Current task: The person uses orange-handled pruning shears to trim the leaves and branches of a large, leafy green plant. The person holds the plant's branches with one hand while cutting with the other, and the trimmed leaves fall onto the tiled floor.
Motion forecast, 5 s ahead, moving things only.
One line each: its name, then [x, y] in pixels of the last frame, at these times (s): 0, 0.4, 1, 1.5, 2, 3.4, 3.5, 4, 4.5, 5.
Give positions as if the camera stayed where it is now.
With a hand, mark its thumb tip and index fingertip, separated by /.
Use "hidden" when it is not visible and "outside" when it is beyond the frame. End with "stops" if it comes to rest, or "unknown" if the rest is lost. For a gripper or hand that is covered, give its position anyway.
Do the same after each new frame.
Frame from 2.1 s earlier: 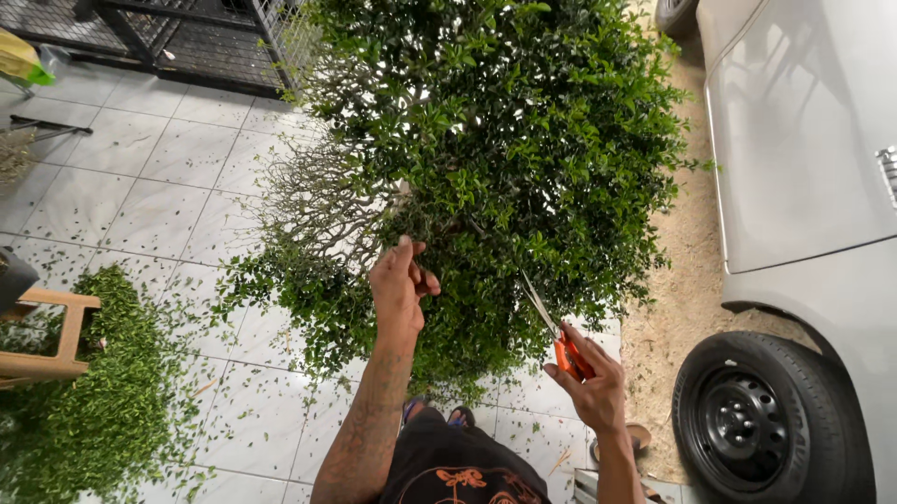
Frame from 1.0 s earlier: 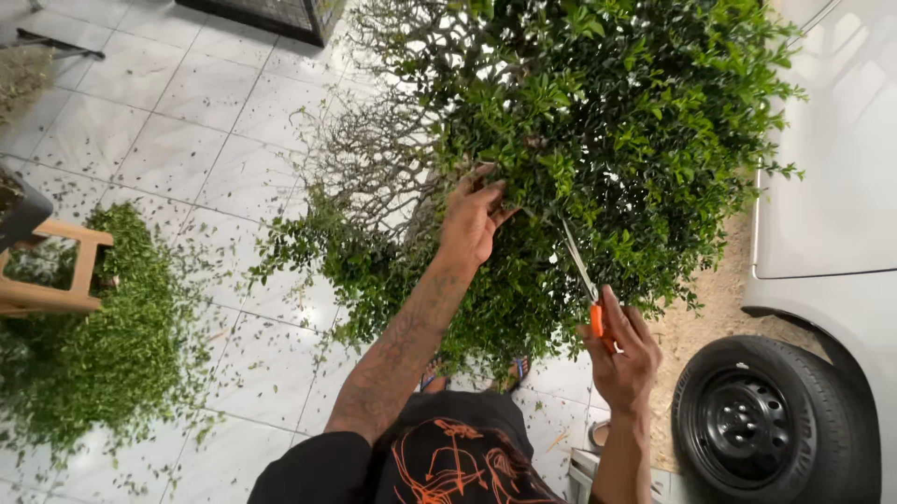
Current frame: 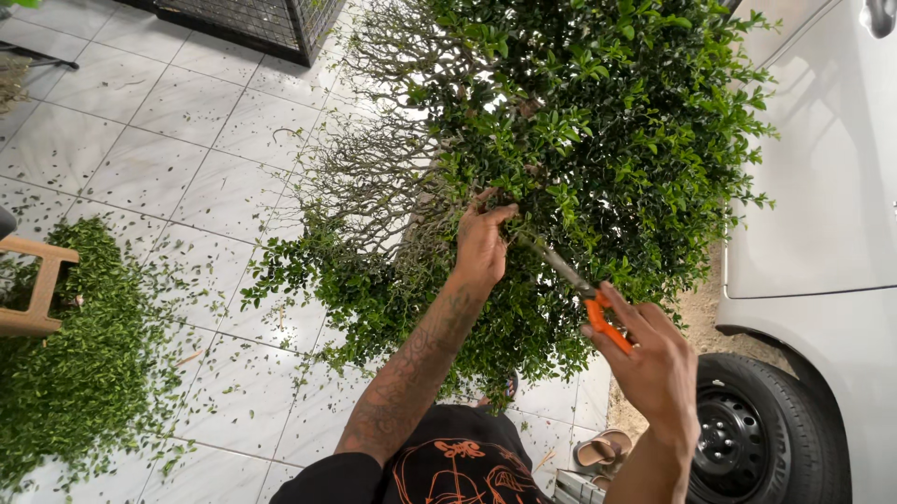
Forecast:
orange-handled pruning shears: [589, 294] [566, 250] [559, 242] [552, 245] [567, 259] [556, 250] [554, 249] [558, 255] [554, 248] [557, 246]
right hand: [587, 334]/[606, 286] [566, 282]/[584, 247] [558, 272]/[580, 239] [550, 271]/[571, 241] [561, 290]/[583, 254] [552, 278]/[574, 245] [552, 277]/[572, 244] [557, 282]/[580, 249] stops

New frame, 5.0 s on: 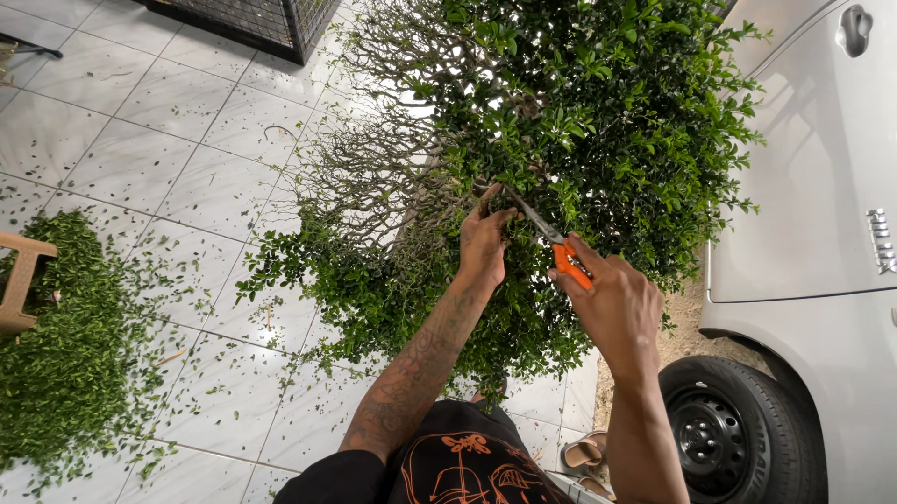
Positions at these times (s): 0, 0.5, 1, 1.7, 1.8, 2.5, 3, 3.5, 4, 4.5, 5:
orange-handled pruning shears: [558, 242] [569, 245] [577, 258] [561, 240] [565, 241] [569, 244] [567, 242] [574, 262] [558, 258] stops
right hand: [560, 273]/[577, 240] [567, 277]/[588, 243] [575, 287]/[598, 254] [560, 268]/[580, 244] [558, 269]/[582, 243] [567, 275]/[589, 244] [566, 272]/[586, 243] [577, 295]/[595, 262] [559, 285]/[576, 251] [549, 288]/[572, 253] [546, 291]/[557, 259]

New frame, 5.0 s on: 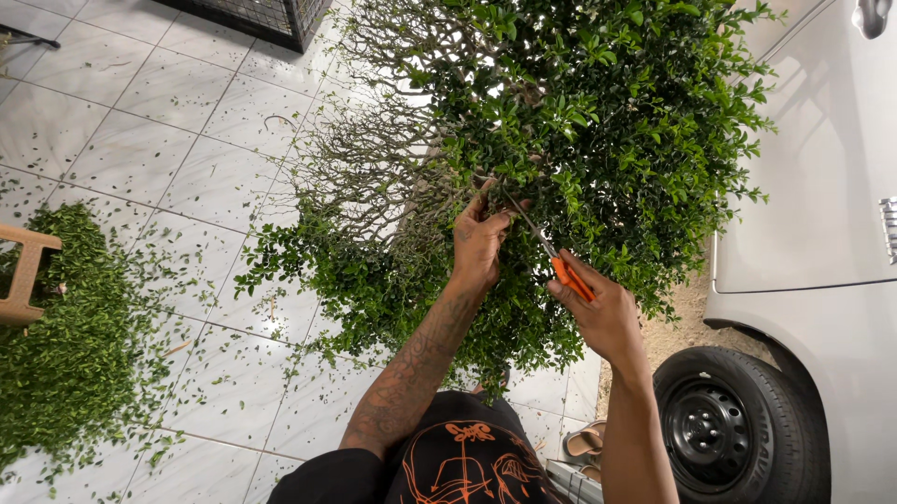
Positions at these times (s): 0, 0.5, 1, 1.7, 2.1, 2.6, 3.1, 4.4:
orange-handled pruning shears: [554, 255] [551, 252] [564, 250] [556, 255] [561, 264] [583, 281] [572, 256] [559, 243]
right hand: [548, 286]/[559, 252] [546, 286]/[570, 247] [552, 287]/[580, 246] [556, 284]/[574, 248] [556, 299]/[579, 262] [578, 319]/[603, 277] [569, 288]/[589, 253] [564, 259]/[576, 254]

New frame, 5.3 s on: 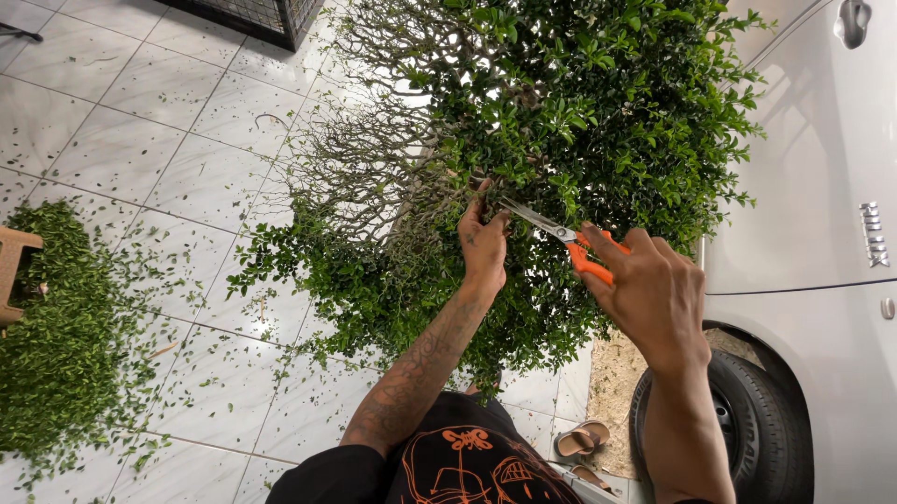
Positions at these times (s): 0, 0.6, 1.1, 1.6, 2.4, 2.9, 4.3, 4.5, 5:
orange-handled pruning shears: [570, 237] [564, 234] [560, 234] [558, 233] [568, 233] [558, 232] [596, 279] [591, 273] [563, 261]
left hand: [503, 209]/[490, 178] [501, 210]/[489, 178] [502, 210]/[489, 178] [506, 208]/[488, 186] [507, 208]/[494, 190] [504, 209]/[498, 196] [524, 210]/[501, 194] [522, 213]/[514, 199] [507, 210]/[509, 202]
right hand: [585, 272]/[588, 233] [575, 263]/[582, 228] [568, 263]/[576, 231] [568, 264]/[577, 227] [581, 266]/[588, 234] [571, 262]/[577, 231] [597, 317]/[617, 276] [586, 311]/[609, 271] [556, 295]/[583, 263]

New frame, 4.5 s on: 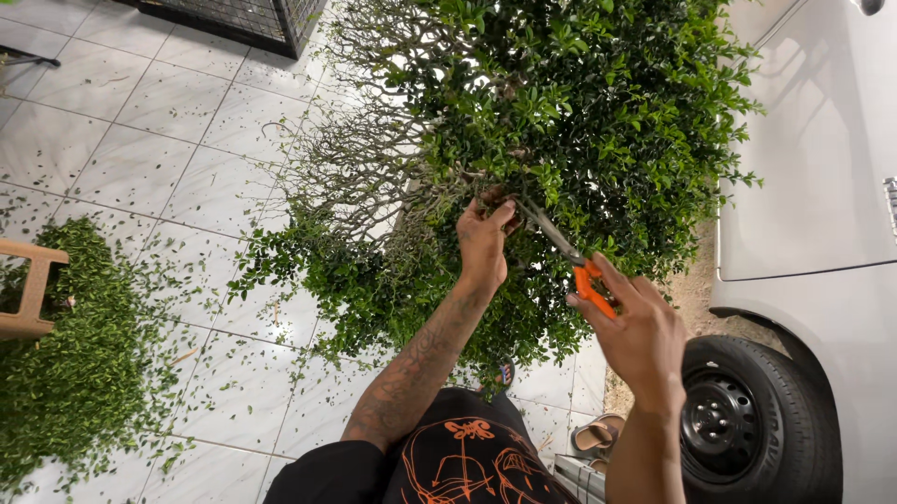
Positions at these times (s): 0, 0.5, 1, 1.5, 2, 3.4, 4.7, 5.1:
orange-handled pruning shears: [579, 262] [552, 251] [550, 248] [560, 253] [553, 245] [574, 244] [577, 231] [583, 228]
right hand: [574, 301]/[598, 259] [546, 286]/[573, 252] [541, 282]/[568, 248] [553, 287]/[581, 250] [548, 279]/[575, 242] [564, 283]/[597, 243] [578, 266]/[596, 227] [580, 258]/[601, 221]

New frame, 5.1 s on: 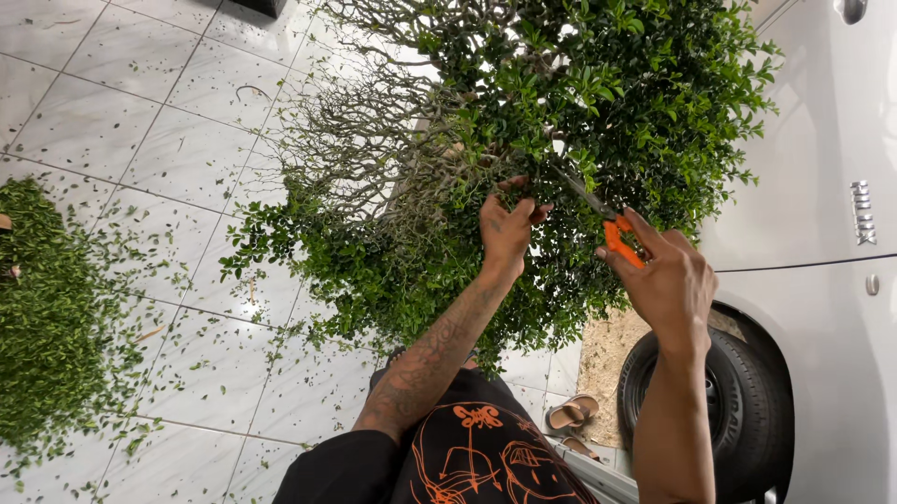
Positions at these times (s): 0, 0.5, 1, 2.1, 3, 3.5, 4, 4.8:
orange-handled pruning shears: [611, 218] [605, 213] [614, 212] [614, 229] [628, 234] [619, 218] [610, 213] [632, 229]
left hand: [528, 203]/[522, 183] [529, 200]/[517, 183] [527, 199]/[521, 182] [530, 199]/[520, 182] [562, 181]/[545, 164] [540, 177]/[540, 173] [540, 177]/[541, 175] [548, 172]/[543, 166]
right hand: [607, 248]/[630, 212] [608, 244]/[626, 208] [610, 247]/[638, 211] [612, 265]/[636, 225] [626, 271]/[652, 228] [627, 249]/[640, 208] [623, 246]/[630, 205] [632, 267]/[659, 224]

